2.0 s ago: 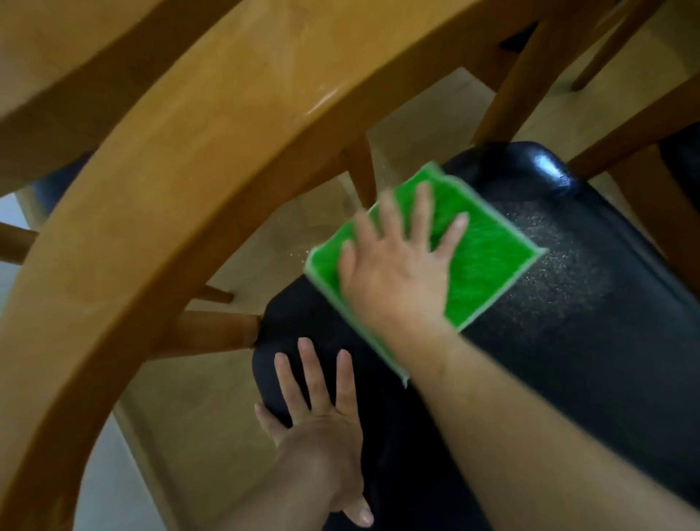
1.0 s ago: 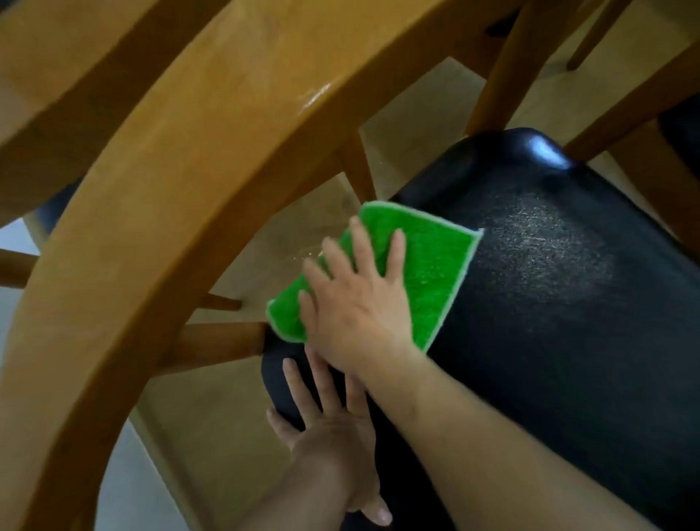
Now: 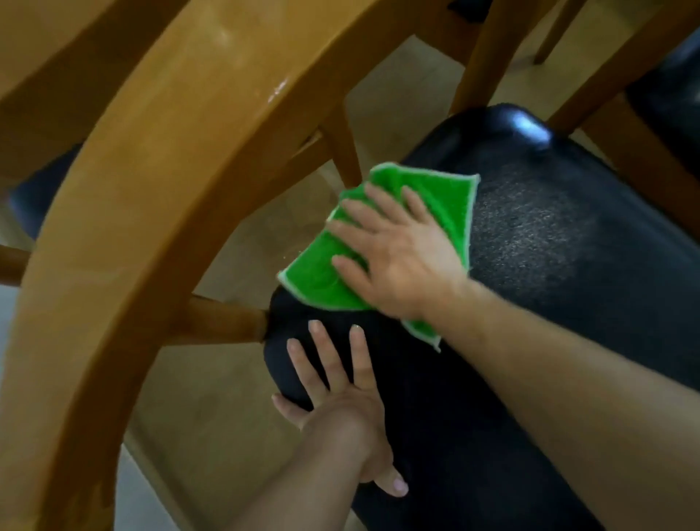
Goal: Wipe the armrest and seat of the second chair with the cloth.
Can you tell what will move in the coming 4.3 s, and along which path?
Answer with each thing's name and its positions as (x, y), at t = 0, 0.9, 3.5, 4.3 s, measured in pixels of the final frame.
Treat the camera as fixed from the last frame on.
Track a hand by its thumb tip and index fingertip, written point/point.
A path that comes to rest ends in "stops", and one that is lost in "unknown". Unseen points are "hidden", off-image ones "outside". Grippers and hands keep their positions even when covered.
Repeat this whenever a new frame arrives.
green cleaning cloth: (388, 243) (503, 177) (392, 380) (443, 481)
left hand: (400, 502)/(345, 338) (405, 492)/(327, 333) (388, 276)/(365, 280) (434, 326)/(383, 323)
right hand: (335, 250)/(330, 213) (436, 150)/(474, 107) (292, 403)/(294, 343) (385, 502)/(381, 426)

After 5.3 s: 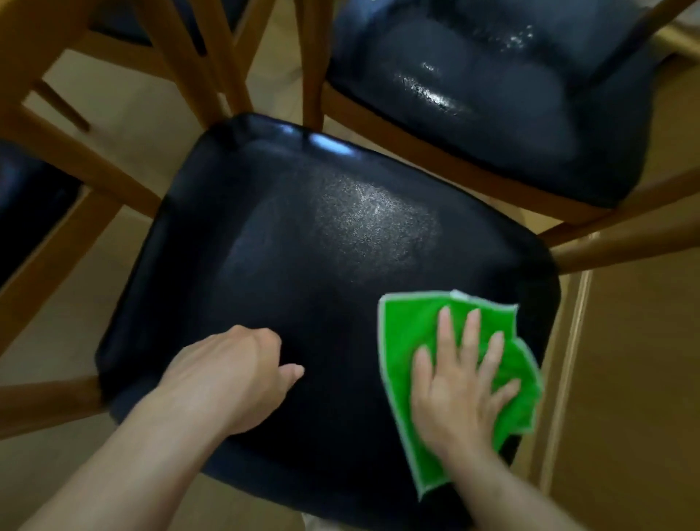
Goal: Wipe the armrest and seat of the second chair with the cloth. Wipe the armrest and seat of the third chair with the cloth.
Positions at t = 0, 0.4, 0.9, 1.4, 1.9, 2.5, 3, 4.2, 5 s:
green cleaning cloth: (454, 378) (475, 402) (579, 365) outside outside outside outside outside outside
left hand: (304, 356)/(270, 370) (327, 355)/(297, 368) (611, 333)/(547, 347) outside outside outside outside outside outside
right hand: (425, 349)/(451, 309) (482, 368)/(523, 358) (600, 305)/(578, 278) unknown

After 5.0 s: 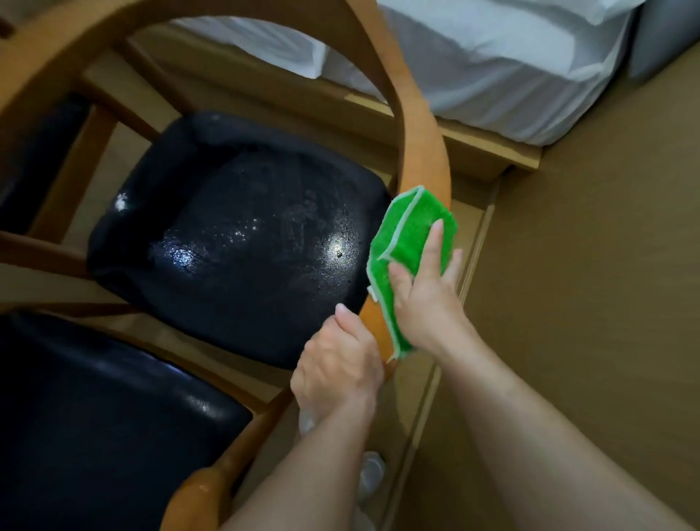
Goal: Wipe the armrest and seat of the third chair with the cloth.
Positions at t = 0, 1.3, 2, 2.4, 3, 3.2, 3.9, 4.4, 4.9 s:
green cleaning cloth: (409, 254) (415, 192) (412, 169) (404, 252) (410, 138) (415, 169) (423, 194) (419, 264) (418, 138)
left hand: (337, 306)/(345, 327) (340, 306)/(356, 331) (343, 304)/(358, 333) (343, 302)/(351, 328) (346, 305)/(358, 336) (346, 303)/(359, 332) (344, 303)/(359, 336) (346, 300)/(356, 326) (395, 165)/(397, 204)
right hand: (395, 257)/(443, 218) (384, 213)/(432, 161) (388, 190)/(432, 133) (364, 273)/(425, 225) (393, 143)/(443, 105) (394, 181)/(450, 156) (403, 190)/(437, 204) (400, 264)/(409, 272) (402, 139)/(424, 147)

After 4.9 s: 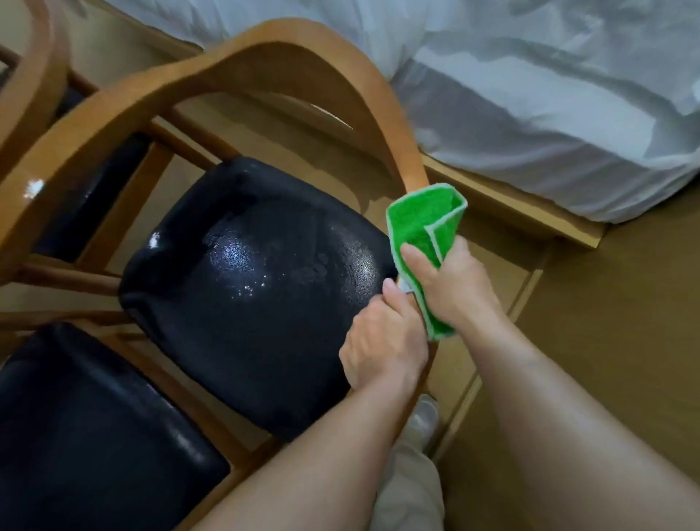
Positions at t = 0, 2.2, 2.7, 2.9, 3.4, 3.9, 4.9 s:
green cleaning cloth: (424, 243) (339, 63) (307, 52) (295, 47) (266, 37) (288, 53) (265, 52)
right hand: (405, 244)/(432, 250) (316, 76)/(340, 74) unknown

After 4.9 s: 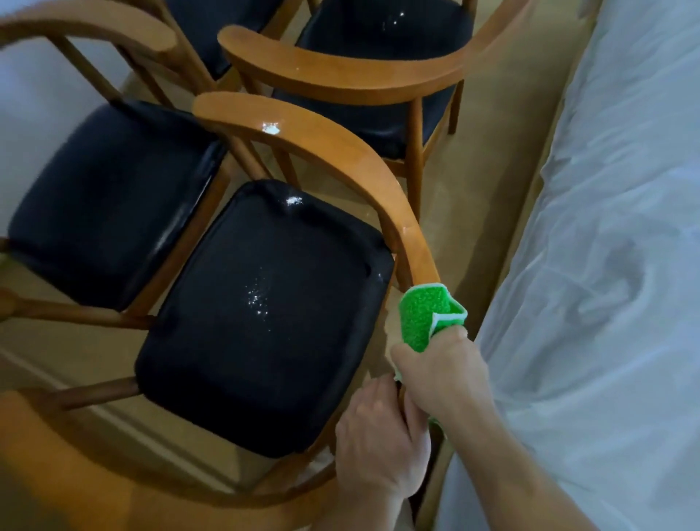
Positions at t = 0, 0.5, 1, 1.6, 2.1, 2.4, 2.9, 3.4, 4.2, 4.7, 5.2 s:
green cleaning cloth: (427, 323) (389, 266) (367, 418) (378, 392) (434, 284) (414, 298) (377, 199) (378, 183) (333, 132) (260, 87) (296, 137)
left hand: (419, 389)/(409, 399) (413, 383)/(410, 397) (260, 408)/(302, 422) (254, 411)/(299, 434) (308, 397)/(341, 424) (371, 308)/(389, 312) (396, 250)/(423, 266) (370, 201)/(390, 210) (365, 179)/(378, 200) (355, 164)/(363, 196) (356, 187)/(369, 205)
right hand: (403, 340)/(437, 341) (376, 286)/(376, 258) (304, 466)/(316, 460) (336, 464)/(342, 452) (402, 356)/(393, 319) (414, 283)/(440, 251) (367, 179)/(383, 178) (378, 192)/(389, 205) (319, 101)/(326, 141) (255, 75)/(239, 67) (297, 150)/(280, 124)

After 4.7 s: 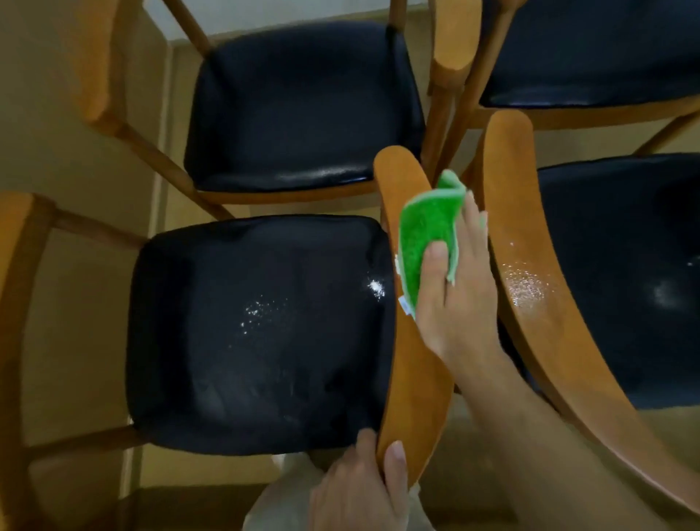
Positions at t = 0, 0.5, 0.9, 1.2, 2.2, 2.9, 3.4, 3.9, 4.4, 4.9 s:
green cleaning cloth: (431, 241) (412, 299) (396, 196) (391, 198) (402, 189) (371, 157) (415, 252) (374, 154) (424, 263) (394, 174)
left hand: (396, 429)/(387, 422) (386, 417)/(381, 434) (394, 340)/(415, 366) (395, 337)/(415, 364) (387, 339)/(400, 346) (411, 345)/(428, 375) (395, 335)/(407, 356) stops
right hand: (434, 236)/(447, 192) (393, 312)/(421, 265) (379, 189)/(403, 145) (394, 193)/(421, 152) (372, 227)/(372, 175) (369, 147)/(380, 139) (385, 284)/(450, 224) (368, 165)/(393, 138) (389, 286)/(446, 253) (371, 190)/(415, 161)

